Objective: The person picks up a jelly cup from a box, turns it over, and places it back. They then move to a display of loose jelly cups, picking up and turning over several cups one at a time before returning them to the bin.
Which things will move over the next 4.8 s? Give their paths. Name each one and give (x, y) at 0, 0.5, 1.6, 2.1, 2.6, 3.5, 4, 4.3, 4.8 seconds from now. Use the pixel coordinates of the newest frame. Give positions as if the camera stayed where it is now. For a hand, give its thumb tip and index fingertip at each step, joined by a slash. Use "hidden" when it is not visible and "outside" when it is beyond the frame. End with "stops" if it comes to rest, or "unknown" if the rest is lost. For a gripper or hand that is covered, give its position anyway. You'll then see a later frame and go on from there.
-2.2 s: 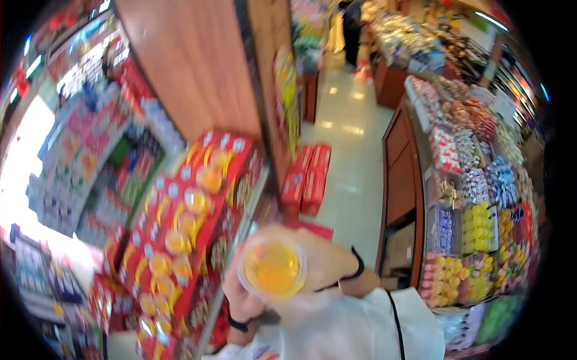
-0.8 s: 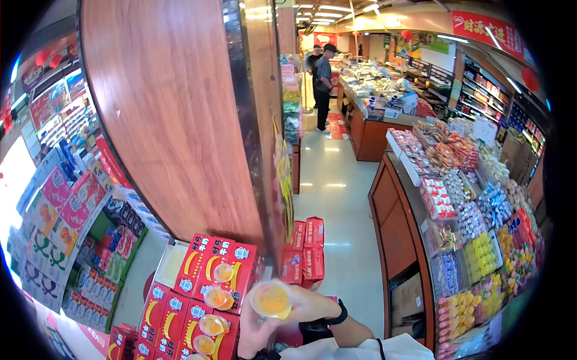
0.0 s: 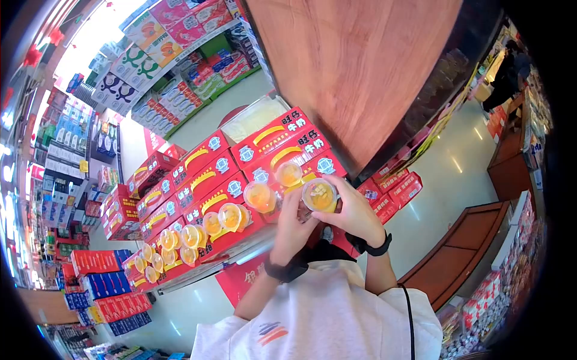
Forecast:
yellow fruit jelly cup: (319, 195) (323, 163) stops
left hand: (321, 213)/(308, 185) (323, 204)/(315, 189) (353, 238)/(358, 234) (405, 303)/(407, 300) outside outside outside outside outside
right hand: (319, 215)/(327, 177) (321, 175)/(329, 150) (374, 246)/(385, 231) (406, 310)/(414, 300) outside outside outside outside outside

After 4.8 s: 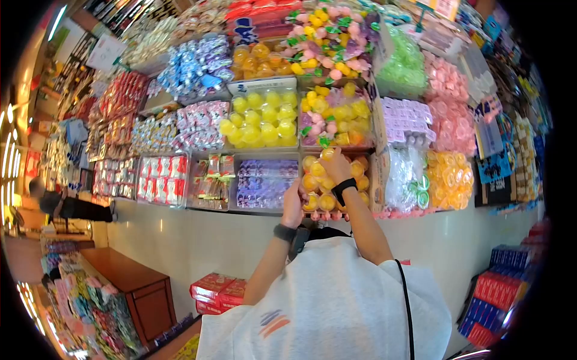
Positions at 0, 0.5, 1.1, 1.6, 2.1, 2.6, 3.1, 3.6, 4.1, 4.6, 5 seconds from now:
yellow fruit jelly cup: hidden (335, 166) (344, 177) (341, 195) (275, 246) (269, 337) outside outside outside outside outside
left hand: (297, 179)/(302, 189) (311, 169)/(316, 177) (346, 195)/(337, 160) (335, 211)/(323, 176) (286, 264)/(259, 237) (279, 346)/(252, 330) outside outside outside outside outside
right hand: (322, 159)/(336, 153) (335, 158)/(339, 157) (347, 196)/(338, 159) (353, 209)/(347, 180) (289, 261)/(271, 225) (281, 345)/(256, 332) outside outside outside outside outside

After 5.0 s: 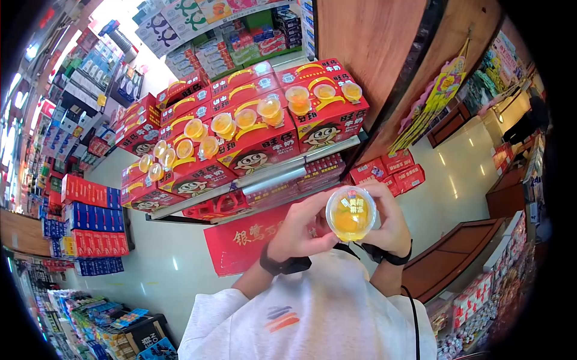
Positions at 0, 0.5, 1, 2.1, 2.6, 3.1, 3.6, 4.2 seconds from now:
yellow fruit jelly cup: (351, 212) (300, 151) (328, 95) (334, 63) (326, 74) (327, 72) stops
left hand: (337, 233)/(342, 188) (296, 173)/(291, 137) (324, 114)/(318, 92) (313, 80)/(313, 72) (317, 80)/(319, 76) (317, 79)/(317, 75) (323, 87)/(324, 84) (347, 111)/(352, 107)
right hand: (349, 238)/(357, 193) (304, 173)/(305, 133) (330, 107)/(326, 81) (337, 71)/(336, 56) (329, 83)/(326, 68) (329, 81)/(325, 63) (334, 72)/(334, 61) (365, 96)/(367, 95)

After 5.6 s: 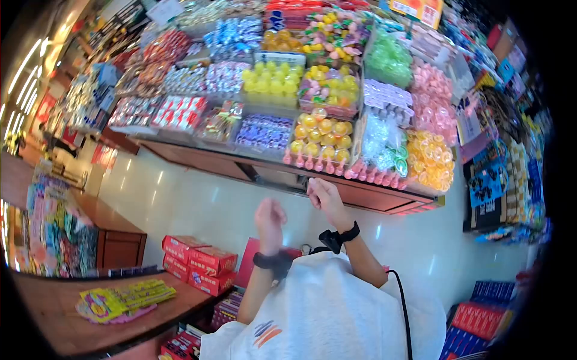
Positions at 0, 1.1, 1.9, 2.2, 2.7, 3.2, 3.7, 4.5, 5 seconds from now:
orange fruit jelly cup: (319, 114) (319, 114) (319, 114) (319, 114) (319, 114) (319, 106) (308, 81) (308, 107) (261, 166)
left hand: (267, 199)/(277, 204) (252, 127)/(253, 134) (316, 104)/(320, 110) (318, 111)/(321, 116) (313, 108)/(313, 114) (310, 97)/(311, 102) (293, 65)/(291, 71) (284, 102)/(287, 105) (233, 183)/(237, 184)
right hand: (313, 181)/(311, 194) (294, 126)/(296, 140) (370, 111)/(367, 121) (338, 111)/(337, 119) (326, 109)/(325, 113) (326, 100)/(326, 106) (319, 68)/(320, 76) (313, 80)/(319, 89) (253, 138)/(265, 144)

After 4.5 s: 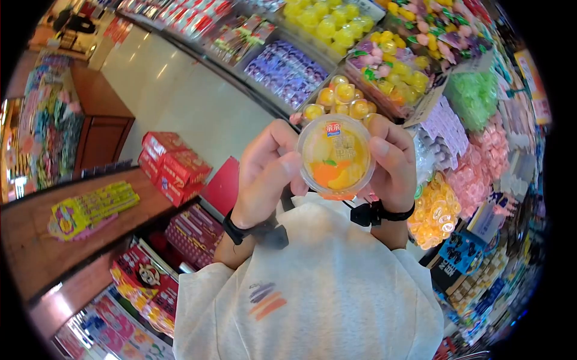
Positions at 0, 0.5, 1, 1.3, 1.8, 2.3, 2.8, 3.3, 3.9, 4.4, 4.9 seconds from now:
orange fruit jelly cup: (336, 156) (210, 228) (135, 284) (130, 309) (150, 340) (133, 334) (128, 331) (137, 336) outside outside outside
left hand: (290, 155)/(294, 156) (164, 255)/(170, 251) (121, 306)/(124, 302) (126, 329)/(129, 325) (157, 359)/(157, 355) (137, 350)/(138, 346) (133, 345)/(134, 343) (141, 350)/(142, 347) outside outside outside
right hand: (377, 140)/(374, 158) (194, 227)/(213, 233) (114, 290)/(126, 292) (113, 312)/(121, 312) (135, 343)/(140, 342) (120, 336)/(122, 333) (117, 334)/(119, 331) (125, 338)/(127, 336) outside outside outside

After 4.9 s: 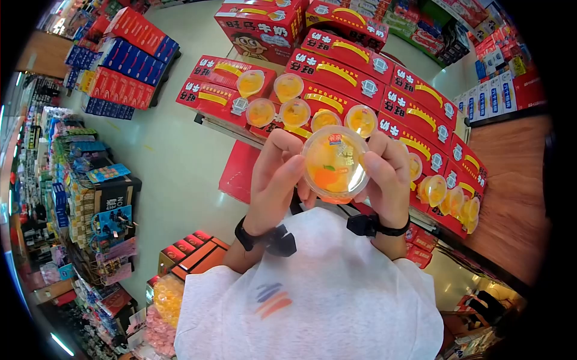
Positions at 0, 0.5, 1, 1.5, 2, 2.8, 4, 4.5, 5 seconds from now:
orange fruit jelly cup: (335, 163) (314, 132) (262, 100) (258, 101) (258, 107) (261, 111) (260, 111) (260, 111) hidden
left hand: (297, 157)/(298, 156) (280, 118)/(282, 116) (229, 86)/(234, 90) (231, 90)/(234, 94) (237, 94)/(238, 99) (242, 100)/(242, 104) (290, 171)/(285, 174) (347, 333)/(338, 330) outside
right hand: (370, 153)/(370, 169) (338, 126)/(342, 138) (273, 92)/(278, 103) (268, 89)/(270, 104) (267, 96)/(271, 110) (266, 100)/(274, 116) (342, 205)/(334, 215) (337, 350)/(328, 345) outside

